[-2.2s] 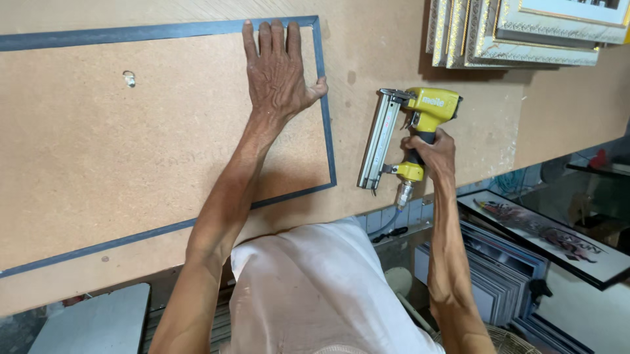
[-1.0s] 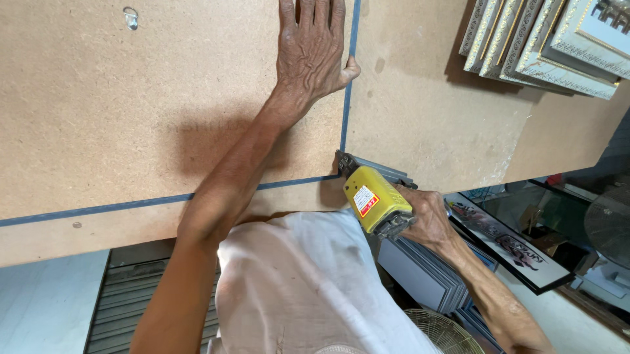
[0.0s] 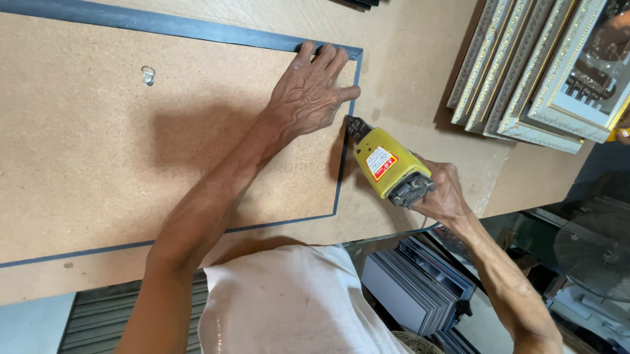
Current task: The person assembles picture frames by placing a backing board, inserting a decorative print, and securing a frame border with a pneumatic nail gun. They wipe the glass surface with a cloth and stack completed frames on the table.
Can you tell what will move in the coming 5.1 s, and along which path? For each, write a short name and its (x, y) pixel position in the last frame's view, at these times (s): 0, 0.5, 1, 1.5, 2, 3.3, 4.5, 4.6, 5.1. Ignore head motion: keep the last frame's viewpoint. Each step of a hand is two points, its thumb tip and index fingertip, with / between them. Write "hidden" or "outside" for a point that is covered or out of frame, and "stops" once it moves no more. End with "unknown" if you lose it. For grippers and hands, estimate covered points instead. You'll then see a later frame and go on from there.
yellow pneumatic nail gun: (387, 165) (384, 161) (371, 146) (385, 106) (309, 117) (97, 67) outside outside outside
left hand: (339, 95)/(347, 95) (335, 88)/(344, 91) (194, 55)/(176, 11) outside outside (21, 45)/outside outside outside outside
right hand: (394, 190)/(399, 156) (401, 189)/(402, 169) (360, 170)/(363, 155) (373, 131)/(374, 106) (299, 152)/(299, 116) (103, 129)/(93, 80) outside outside outside

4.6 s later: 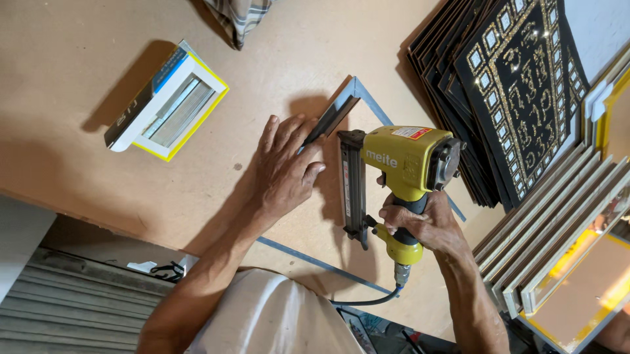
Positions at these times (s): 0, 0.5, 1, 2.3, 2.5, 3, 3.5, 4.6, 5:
yellow pneumatic nail gun: (397, 182) (398, 185) (350, 232) (332, 270) (335, 273) (363, 302) (360, 306) (392, 329) (418, 311)
left hand: (321, 166)/(322, 140) (320, 173)/(317, 141) (281, 215)/(275, 196) (257, 208)/(277, 204) (259, 205)/(280, 201) (303, 239)/(318, 221) (316, 247)/(336, 235) (359, 270)/(379, 264) (361, 274)/(380, 257)
right hand: (387, 219)/(385, 187) (389, 218)/(385, 194) (341, 267)/(339, 234) (322, 302)/(323, 289) (326, 305)/(325, 282) (349, 329)/(350, 302) (347, 332)/(349, 315) (379, 348)/(380, 329) (412, 320)/(413, 303)

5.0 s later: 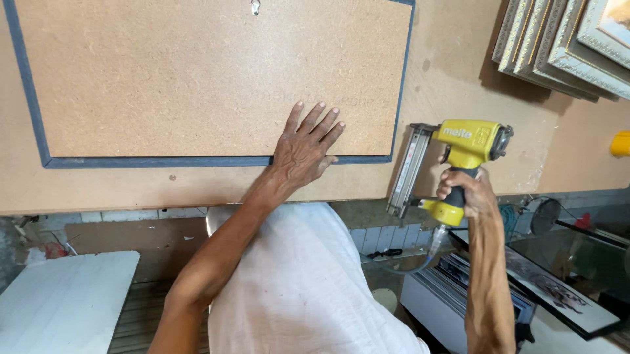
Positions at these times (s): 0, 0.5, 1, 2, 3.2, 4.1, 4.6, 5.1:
yellow pneumatic nail gun: (453, 165) (453, 149) (433, 138) (365, 118) (385, 164) (294, 172) (304, 181) (328, 179)
strip of nails: hidden hidden hidden hidden hidden (261, 124) (276, 131) (306, 117)
left hand: (334, 159)/(342, 126) (331, 142)/(337, 132) (331, 128)/(333, 143) (189, 167)/(208, 179) outside (253, 129)/(257, 112) (266, 143)/(271, 133) (128, 173)/(154, 170)
right hand: (447, 180)/(443, 161) (451, 162)/(446, 145) (429, 161)/(423, 128) (379, 124)/(375, 107) (389, 175)/(390, 163) (292, 182)/(293, 153) (301, 190)/(299, 164) (331, 191)/(328, 161)

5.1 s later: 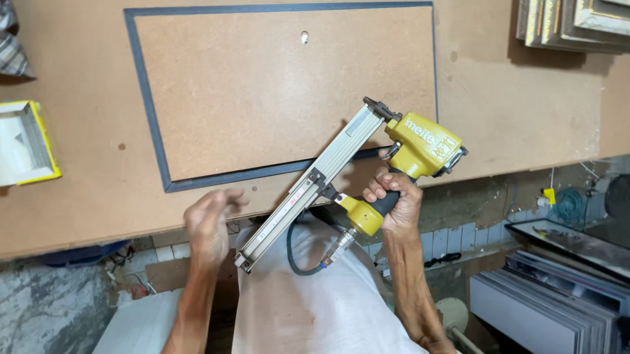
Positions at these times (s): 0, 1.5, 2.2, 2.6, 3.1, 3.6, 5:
yellow pneumatic nail gun: (386, 172) (500, 164) (462, 178) (465, 179) (466, 181) (475, 182) hidden
picture frame with backing board and calligraphy print: (293, 88) (293, 88) (293, 88) (293, 88) (293, 88) (293, 88) (388, 79)
left hand: (225, 189)/(241, 186) (363, 135)/(372, 132) (381, 156)/(390, 145) (383, 157)/(392, 147) (385, 157)/(392, 147) (386, 157)/(394, 148) outside
right hand: (391, 181)/(383, 156) (488, 187)/(483, 155) (461, 204)/(449, 182) (463, 206)/(451, 183) (463, 204)/(453, 185) (474, 208)/(464, 186) (499, 203)/(493, 200)

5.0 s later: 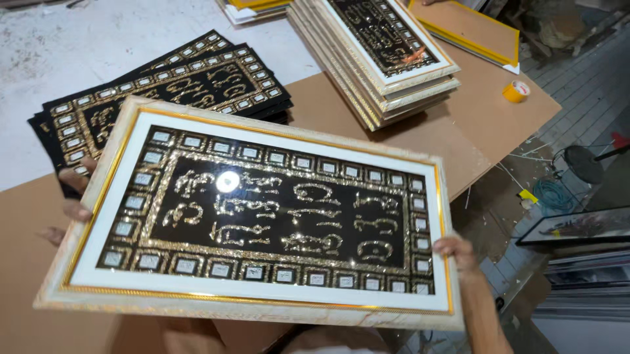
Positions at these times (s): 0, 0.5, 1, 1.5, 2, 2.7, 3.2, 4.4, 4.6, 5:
picture frame with backing board and calligraphy print: (264, 216) (371, 43) (386, 16) hidden hidden hidden (382, 86) (382, 86) hidden hidden
empty grey picture frame with glass: hidden hidden hidden hidden hidden outside (228, 249) (209, 249) stops
plaid cloth: hidden hidden hidden outside outside outside outside (271, 215) (267, 210) (240, 219)
left hand: (47, 201)/(79, 175) (279, 84)/(293, 80) (183, 294)/(196, 283) outside unknown
right hand: (442, 243)/(436, 243) (423, 117)/(422, 106) (408, 67)/(408, 67) (266, 136)/(259, 132) outside (126, 210)/(114, 177) (290, 253)/(295, 237) (279, 229)/(274, 210) (268, 227)/(267, 195) (206, 262)/(193, 236)

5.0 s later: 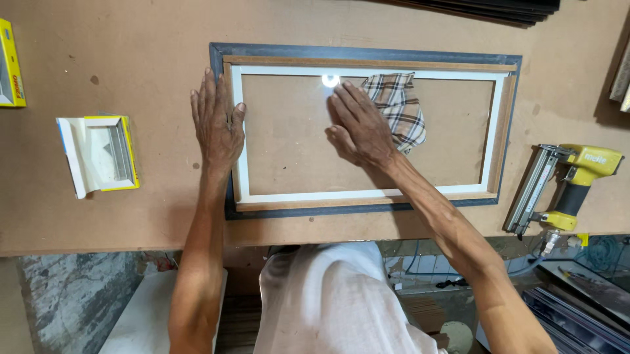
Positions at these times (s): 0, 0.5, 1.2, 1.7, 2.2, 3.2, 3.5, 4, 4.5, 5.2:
plaid cloth: (396, 110) (284, 118) (270, 126) (305, 139) (455, 161) (358, 117) (300, 148) (415, 132) (262, 188) (388, 110)
left hand: (243, 101)/(220, 71) (247, 100)/(226, 67) (234, 103)/(219, 73) (226, 109)/(209, 81) (226, 118)/(204, 86) (114, 187)/(124, 105) (120, 203)/(120, 112) (214, 173)/(194, 152) (224, 184)/(224, 148) (237, 177)/(220, 154)
right hand: (330, 128)/(334, 92) (289, 149)/(285, 115) (272, 150)/(273, 115) (276, 174)/(302, 145) (433, 168)/(470, 149) (352, 127)/(362, 83) (302, 160)/(297, 126) (404, 149)/(413, 107) (276, 196)/(251, 194) (383, 125)/(382, 87)

